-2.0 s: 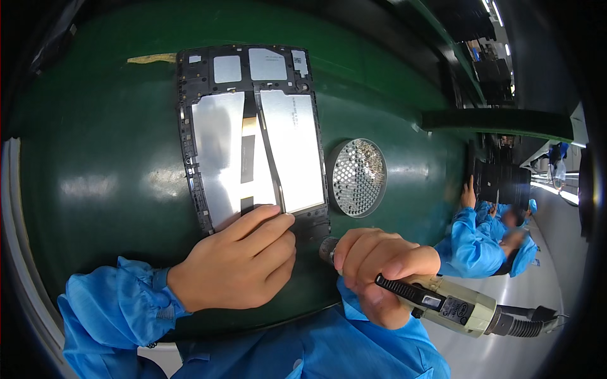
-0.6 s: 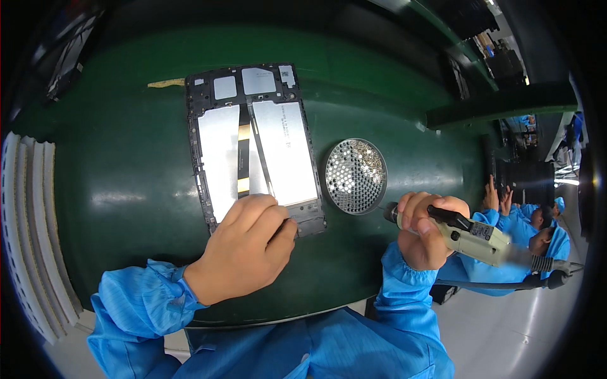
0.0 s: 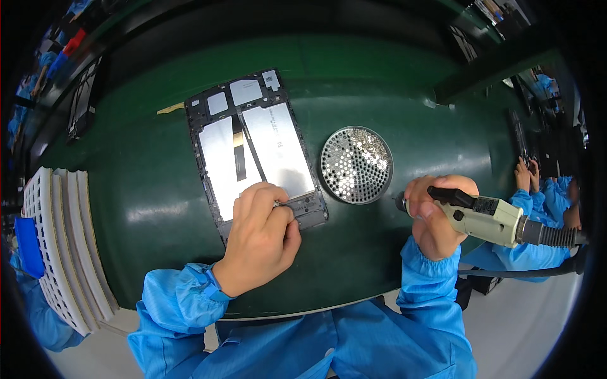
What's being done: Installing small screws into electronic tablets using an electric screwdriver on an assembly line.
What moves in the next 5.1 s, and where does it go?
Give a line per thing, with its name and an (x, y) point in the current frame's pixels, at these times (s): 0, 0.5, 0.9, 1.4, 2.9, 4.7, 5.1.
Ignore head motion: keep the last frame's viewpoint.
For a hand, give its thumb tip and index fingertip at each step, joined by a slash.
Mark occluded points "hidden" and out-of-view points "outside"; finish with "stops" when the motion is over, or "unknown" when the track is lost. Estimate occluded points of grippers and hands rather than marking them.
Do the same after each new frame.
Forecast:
beige electric screwdriver: (479, 218) (480, 215) (477, 212) (478, 207) (469, 202) stops
open tablet with black frame and silver panels: (252, 158) (266, 150) (259, 144) (255, 137) (170, 40) stops
left hand: (288, 226)/(287, 223) (280, 235)/(287, 221) (285, 238)/(293, 226) (287, 235)/(286, 226) (291, 168)/(266, 173) stops
right hand: (422, 205)/(443, 181) (421, 205)/(441, 180) (418, 203)/(438, 177) (419, 198)/(436, 172) (423, 188)/(444, 171) stops

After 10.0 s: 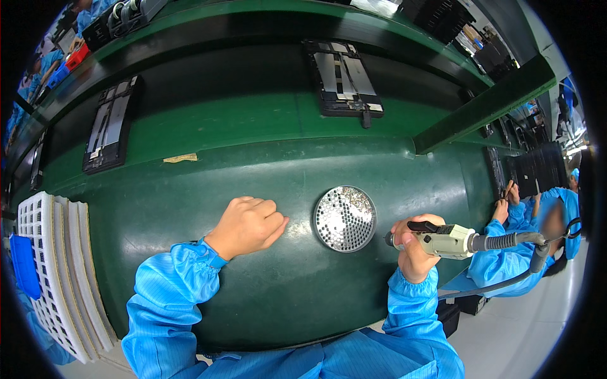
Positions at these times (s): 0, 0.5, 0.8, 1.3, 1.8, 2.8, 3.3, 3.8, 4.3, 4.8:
beige electric screwdriver: (444, 240) (444, 239) (444, 239) (448, 244) (436, 250) (431, 244) (431, 245) (445, 257) (456, 239) (454, 239)
open tablet with black frame and silver panels: (343, 78) (343, 78) (343, 78) (343, 78) (343, 78) (343, 78) (343, 78) (343, 78) (260, 75) (265, 84)
right hand: (403, 234)/(420, 218) (403, 234)/(419, 218) (402, 234)/(419, 218) (406, 235)/(422, 217) (382, 249)/(394, 226) (375, 243)/(390, 225) (375, 243)/(390, 225) (395, 252)/(412, 228) (417, 227)/(433, 211) (417, 227)/(433, 212)

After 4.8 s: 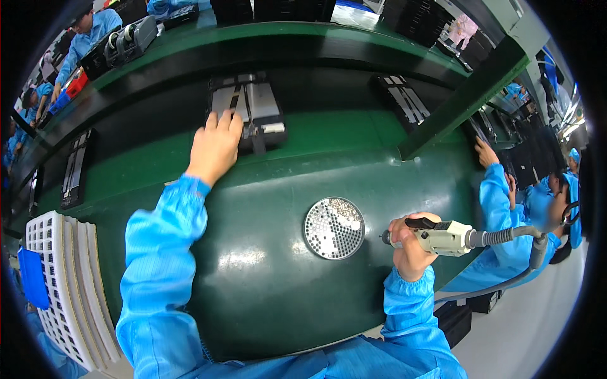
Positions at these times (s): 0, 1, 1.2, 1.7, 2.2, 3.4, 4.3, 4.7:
beige electric screwdriver: (442, 238) (437, 237) (437, 237) (439, 239) (399, 281) (341, 265) (403, 243) (399, 244)
open tablet with black frame and silver panels: (246, 110) (240, 221) (239, 219) (240, 219) (242, 215) (247, 213) (242, 211) (243, 211)
left hand: (228, 140)/(235, 116) (265, 292)/(271, 280) (272, 283)/(274, 268) (274, 283)/(275, 270) (287, 277)/(294, 261) (282, 277)/(290, 263) stops
right hand: (403, 231)/(417, 215) (401, 234)/(410, 215) (399, 234)/(409, 214) (398, 234)/(409, 215) (347, 279)/(357, 249) (309, 273)/(313, 243) (357, 247)/(371, 222) (353, 248)/(367, 224)

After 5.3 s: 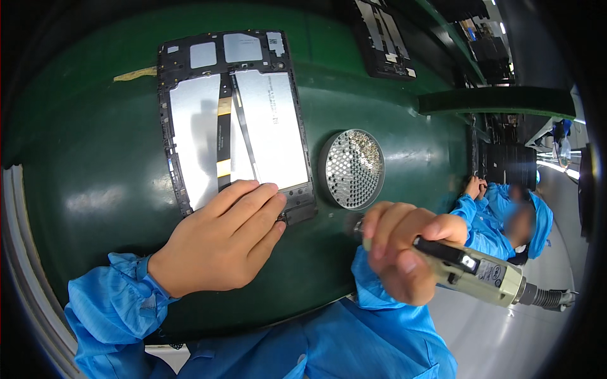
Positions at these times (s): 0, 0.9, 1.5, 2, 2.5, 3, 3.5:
beige electric screwdriver: (471, 271) (431, 278) (473, 238) (468, 240) (466, 236) (468, 229) (467, 220)
open tablet with black frame and silver panels: (235, 128) (218, 130) (250, 136) (260, 134) (258, 128) (252, 128) outside
left hand: (264, 236)/(277, 222) (272, 238)/(276, 225) (277, 225)/(279, 218) (267, 221)/(273, 215) (265, 231)/(274, 219) (254, 228)/(261, 220) (147, 44)/(150, 27)
right hand: (400, 261)/(435, 227) (328, 257)/(352, 231) (429, 225)/(450, 200) (419, 227)/(440, 206) (415, 221)/(436, 201) (421, 213)/(443, 193) (432, 200)/(451, 186)

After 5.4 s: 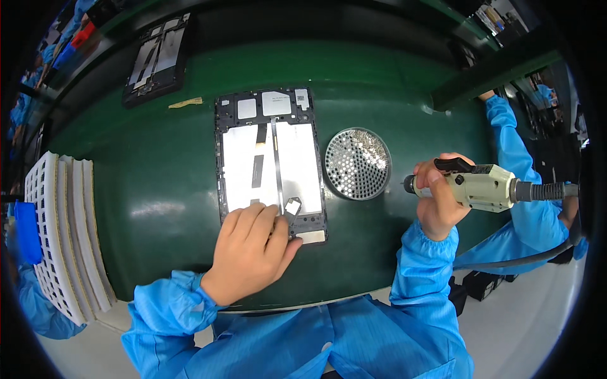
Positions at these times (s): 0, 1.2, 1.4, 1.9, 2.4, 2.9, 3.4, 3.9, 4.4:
beige electric screwdriver: (476, 187) (487, 195) (464, 198) (444, 189) (438, 192) (442, 225) (414, 223) (412, 226) (431, 213)
left hand: (289, 243)/(283, 221) (298, 252)/(311, 233) (301, 245)/(313, 226) (301, 237)/(319, 224) (303, 233)/(321, 223) (308, 231)/(324, 217) stops
right hand: (432, 174)/(446, 156) (440, 195)/(454, 159) (407, 197)/(422, 167) (390, 193)/(402, 166) (388, 196)/(397, 166) (389, 235)/(411, 199) (361, 229)/(374, 196) (357, 229)/(371, 200) (379, 218)/(397, 187)

